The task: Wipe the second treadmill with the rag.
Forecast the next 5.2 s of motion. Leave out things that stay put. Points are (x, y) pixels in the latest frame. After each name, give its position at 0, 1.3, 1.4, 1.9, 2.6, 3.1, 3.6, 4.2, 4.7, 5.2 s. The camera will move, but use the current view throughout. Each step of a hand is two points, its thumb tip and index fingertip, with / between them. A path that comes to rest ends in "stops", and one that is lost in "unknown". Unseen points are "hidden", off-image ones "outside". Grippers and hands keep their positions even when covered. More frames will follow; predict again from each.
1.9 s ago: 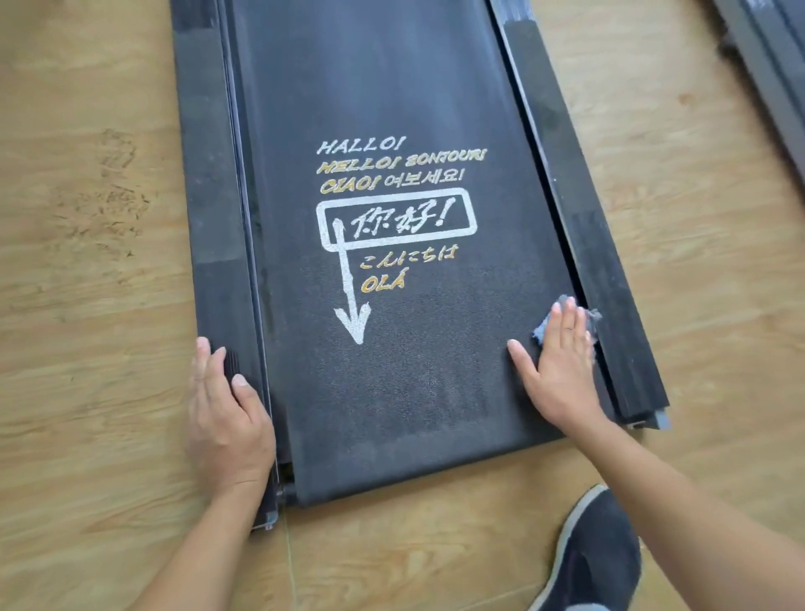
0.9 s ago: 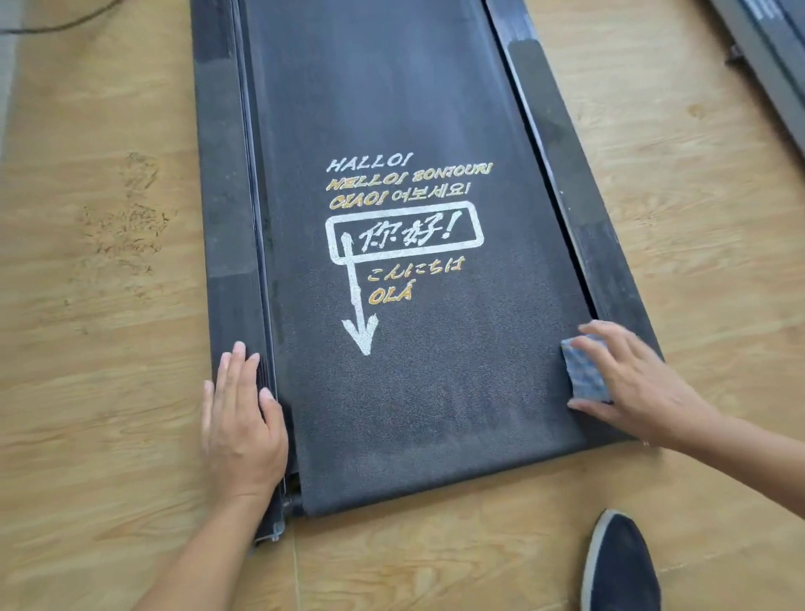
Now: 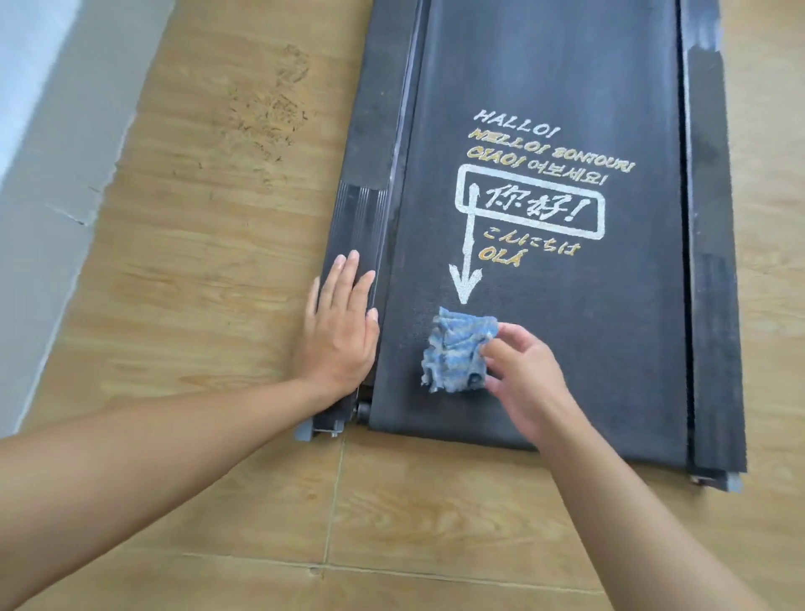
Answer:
small blue rag: (458, 352) (393, 385) (408, 351) (469, 360) (510, 413) (541, 366) (564, 375) (601, 430) (651, 431) (662, 440)
left hand: (368, 307)/(364, 271) (381, 314)/(389, 283) (392, 319)/(395, 284) (406, 328)/(418, 290) (411, 319)/(417, 291) (423, 328)/(419, 286) (420, 329)/(418, 286) (426, 339)/(427, 289) (421, 339)/(421, 289) (417, 339)/(420, 291)
right hand: (484, 352)/(479, 333) (397, 372)/(400, 367) (418, 341)/(423, 334) (483, 358)/(483, 354) (524, 400)/(523, 398) (556, 361)/(557, 358) (582, 375)/(583, 370) (618, 430)/(620, 424) (660, 438)/(675, 418) (648, 434)/(676, 431)

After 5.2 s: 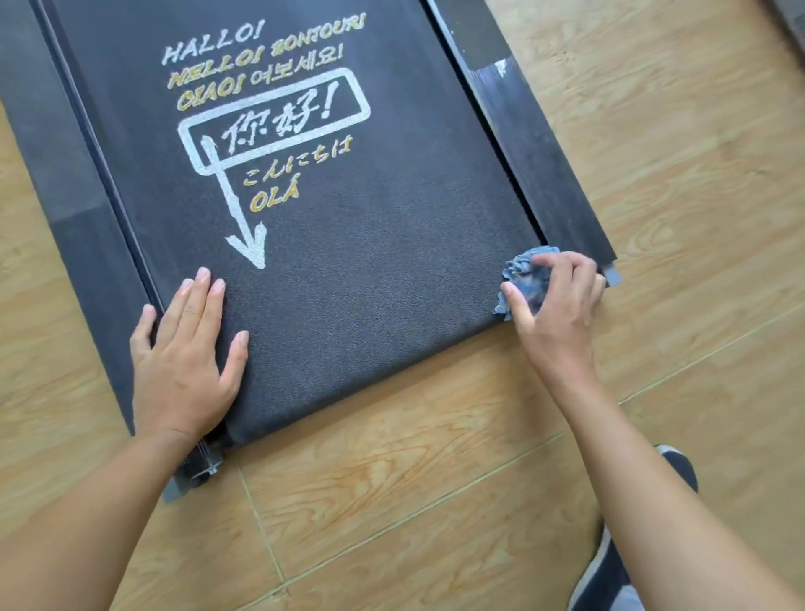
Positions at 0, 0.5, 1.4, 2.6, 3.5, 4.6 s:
small blue rag: (526, 280) (342, 358) (394, 341) (213, 404) (227, 138) outside
left hand: (235, 332)/(210, 283) (211, 322)/(212, 273) (204, 322)/(213, 275) (134, 344)/(105, 314) (143, 337)/(99, 311) outside
right hand: (511, 282)/(534, 262) (354, 375)/(346, 361) (409, 364)/(392, 344) (237, 383)/(215, 379) (230, 136)/(228, 109) outside

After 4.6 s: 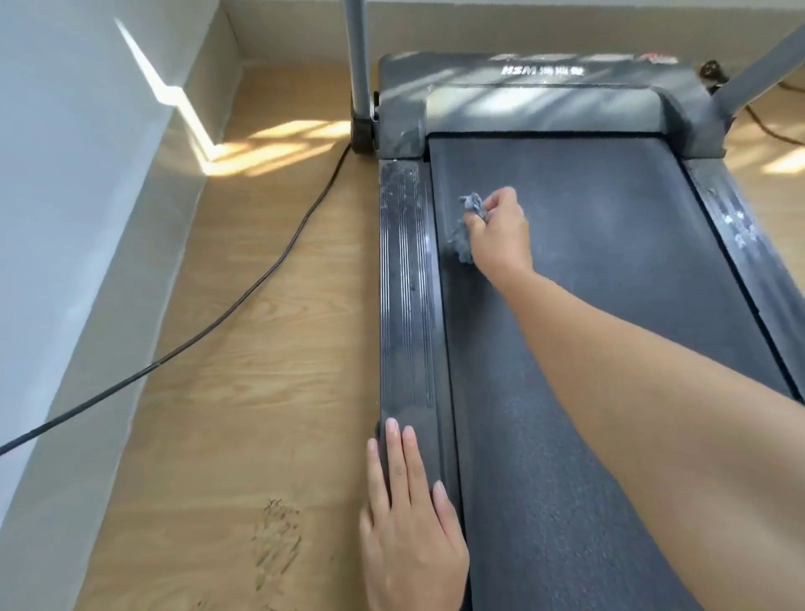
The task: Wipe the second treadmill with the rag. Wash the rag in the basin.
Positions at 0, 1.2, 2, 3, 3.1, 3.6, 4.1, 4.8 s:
small blue rag: (467, 228) (441, 355) outside outside outside outside hidden hidden
left hand: (439, 484)/(416, 434) (429, 490)/(406, 433) (453, 517)/(416, 453) outside/(431, 514) outside outside unknown
right hand: (475, 211)/(484, 211) (453, 358)/(442, 349) outside outside outside outside unknown

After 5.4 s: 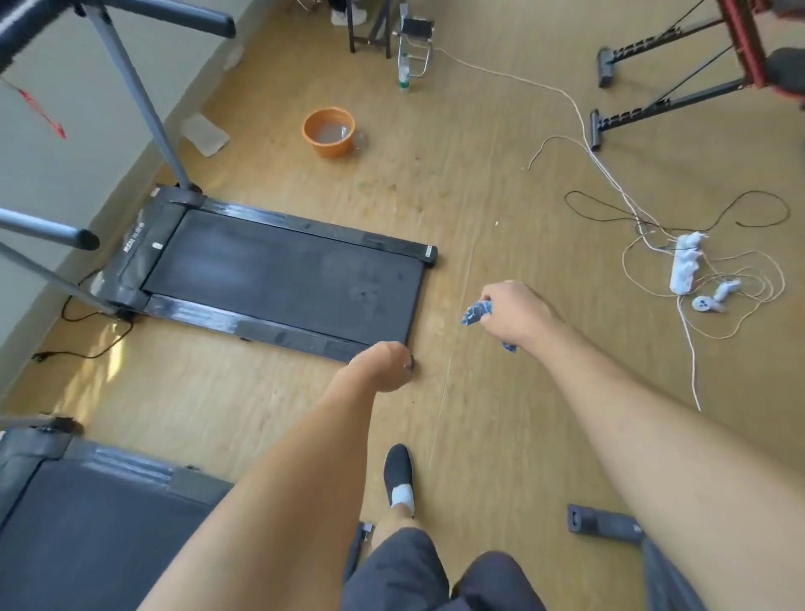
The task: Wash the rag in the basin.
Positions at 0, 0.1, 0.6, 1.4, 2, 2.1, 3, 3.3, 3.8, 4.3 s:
small blue rag: (479, 314) (493, 264) (557, 81) outside outside outside (332, 132) (332, 138) stops
left hand: (402, 370)/(398, 373) (418, 312)/(414, 319) (496, 136)/(487, 140) outside (356, 25)/(347, 39) (353, 38)/(350, 47) (327, 139)/(330, 137) (323, 143)/(328, 150) (336, 142)/(327, 143) (329, 146)/(326, 153)
right hand: (503, 319)/(488, 319) (510, 266)/(501, 264) (578, 80)/(563, 82) outside outside outside (334, 130)/(334, 126) (333, 127)/(329, 131) stops

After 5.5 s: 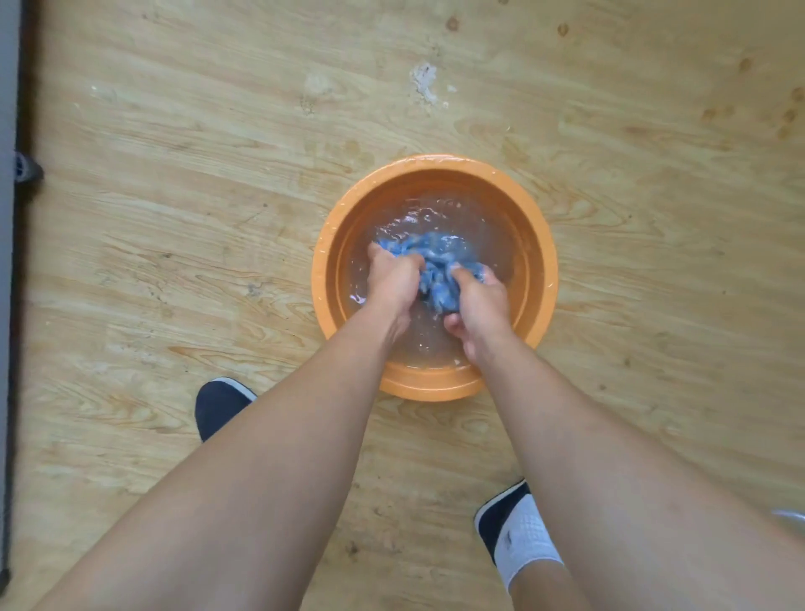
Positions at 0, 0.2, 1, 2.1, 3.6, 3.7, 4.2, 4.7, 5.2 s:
small blue rag: (434, 266) (438, 255) (430, 279) (421, 275) (423, 263) (422, 266) (444, 277) (416, 259) (419, 276)
left hand: (428, 266)/(399, 249) (422, 251)/(439, 260) (413, 257)/(393, 240) (401, 250)/(401, 263) (376, 253)/(379, 286) (398, 261)/(389, 277) (411, 286)/(415, 289) (401, 247)/(420, 263) (402, 239)/(399, 243)
right hand: (453, 265)/(450, 267) (428, 252)/(429, 271) (457, 258)/(450, 271) (433, 244)/(437, 270) (463, 260)/(485, 272) (445, 250)/(477, 261) (475, 288)/(468, 276) (429, 258)/(433, 283) (469, 274)/(462, 271)

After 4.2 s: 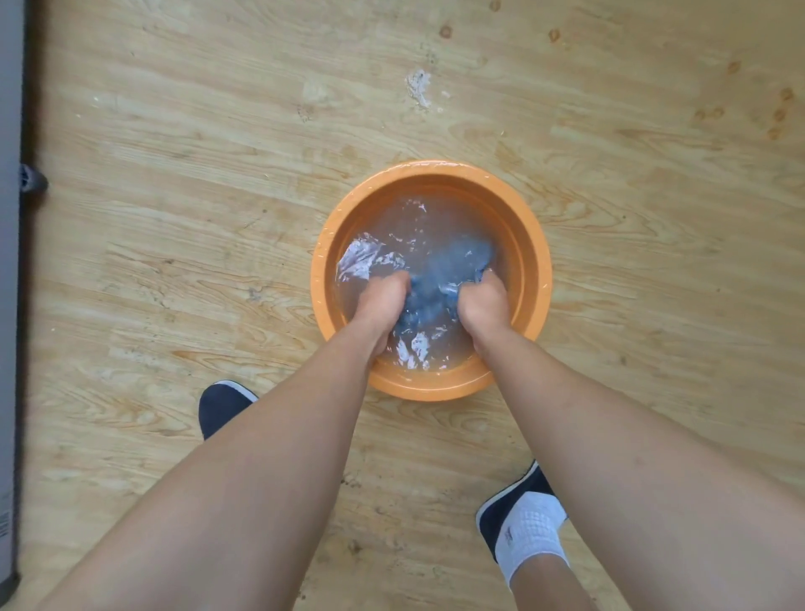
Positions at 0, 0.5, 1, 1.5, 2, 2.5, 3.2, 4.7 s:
small blue rag: (440, 280) (412, 263) (415, 280) (422, 256) (412, 301) (424, 266) (432, 301) hidden
left hand: (407, 289)/(411, 292) (398, 251)/(417, 266) (397, 244)/(396, 247) (397, 241)/(432, 261) (404, 280)/(416, 275) (389, 237)/(444, 272) (418, 275)/(388, 288) (360, 346)/(376, 328)
right hand: (470, 291)/(463, 279) (425, 261)/(428, 286) (465, 276)/(458, 274) (414, 256)/(419, 269) (437, 264)/(437, 263) (416, 268)/(420, 268) (473, 256)/(462, 279) (461, 262)/(465, 302)

